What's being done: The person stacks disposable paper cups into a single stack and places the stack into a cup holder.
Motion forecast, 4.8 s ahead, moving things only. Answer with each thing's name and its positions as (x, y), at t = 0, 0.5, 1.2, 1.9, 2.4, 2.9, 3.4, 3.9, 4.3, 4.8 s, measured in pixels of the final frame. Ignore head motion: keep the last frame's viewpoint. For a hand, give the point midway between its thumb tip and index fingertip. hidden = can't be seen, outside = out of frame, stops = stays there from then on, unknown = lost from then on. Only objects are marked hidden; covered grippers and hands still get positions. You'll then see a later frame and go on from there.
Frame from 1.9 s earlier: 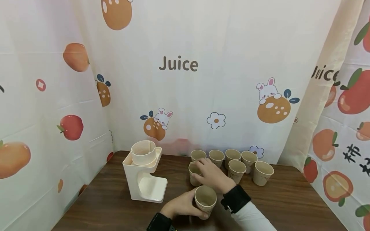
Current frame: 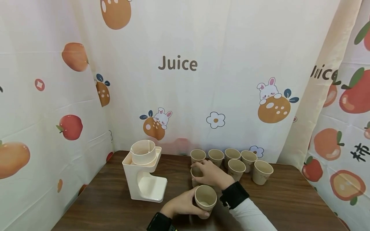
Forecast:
brown paper cup: (197, 176) (199, 177) (206, 172) (209, 173) (209, 181) (207, 189) (205, 193) stops
right hand: (193, 175) (193, 177) (200, 169) (202, 170) (201, 177) (199, 185) (198, 192) (198, 198) stops

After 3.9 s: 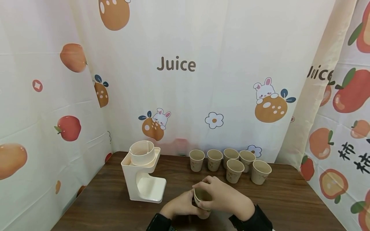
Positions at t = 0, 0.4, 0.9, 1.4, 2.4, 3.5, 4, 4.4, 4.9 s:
stack of paper cups: (203, 208) (203, 208) (204, 207) (205, 203) stops
brown paper cup: (234, 171) (234, 171) (234, 171) (234, 171) (231, 170) (231, 176) (230, 179) (230, 180) (229, 177)
right hand: (196, 198) (197, 200) (198, 198) (203, 187) (227, 166) (226, 170) (225, 173) (224, 173) (221, 169)

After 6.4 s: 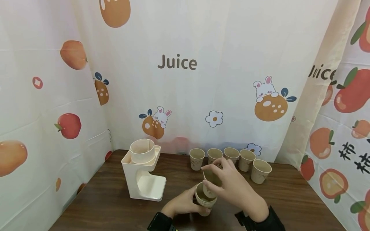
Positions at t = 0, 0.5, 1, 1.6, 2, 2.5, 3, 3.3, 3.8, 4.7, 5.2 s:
brown paper cup: (212, 183) (209, 186) (206, 189) (203, 193) (203, 193) (203, 193) (205, 191) hidden hidden hidden hidden
right hand: (203, 178) (200, 181) (197, 187) (196, 193) (196, 194) (197, 194) (211, 186) (220, 184) (243, 170) (257, 165) (256, 163)

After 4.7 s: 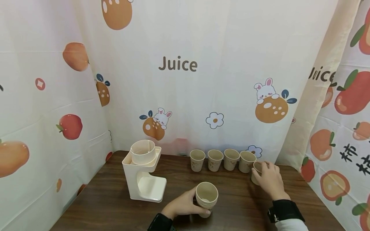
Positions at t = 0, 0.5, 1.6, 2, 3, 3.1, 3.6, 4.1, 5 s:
brown paper cup: (257, 173) (257, 173) (255, 176) (251, 174) (234, 167) (232, 167) (225, 172) (218, 176) (208, 186)
right hand: (257, 167) (256, 165) (252, 167) (248, 165) (229, 159) (228, 159) (221, 163) (212, 170) (201, 183)

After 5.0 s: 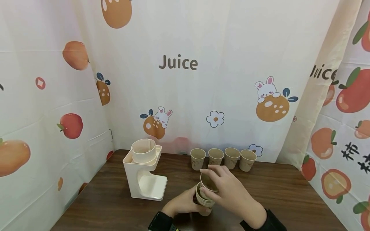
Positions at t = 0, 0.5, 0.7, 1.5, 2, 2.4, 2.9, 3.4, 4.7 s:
brown paper cup: (208, 185) (205, 189) (204, 191) (203, 193) (203, 192) (205, 189) hidden hidden hidden
right hand: (201, 182) (199, 186) (198, 188) (197, 193) (198, 188) (201, 181) (201, 172) (199, 167) (190, 156)

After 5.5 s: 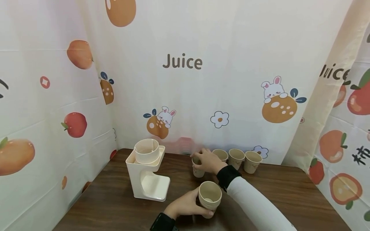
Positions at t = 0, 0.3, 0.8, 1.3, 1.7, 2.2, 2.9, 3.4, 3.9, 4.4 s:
brown paper cup: (198, 166) (199, 168) (200, 170) (204, 170) (207, 170) (211, 168) (214, 178) (213, 184) (212, 189) (210, 194)
right hand: (192, 163) (192, 165) (193, 166) (199, 166) (201, 167) (204, 165) (207, 174) (205, 181) (203, 187) (202, 195)

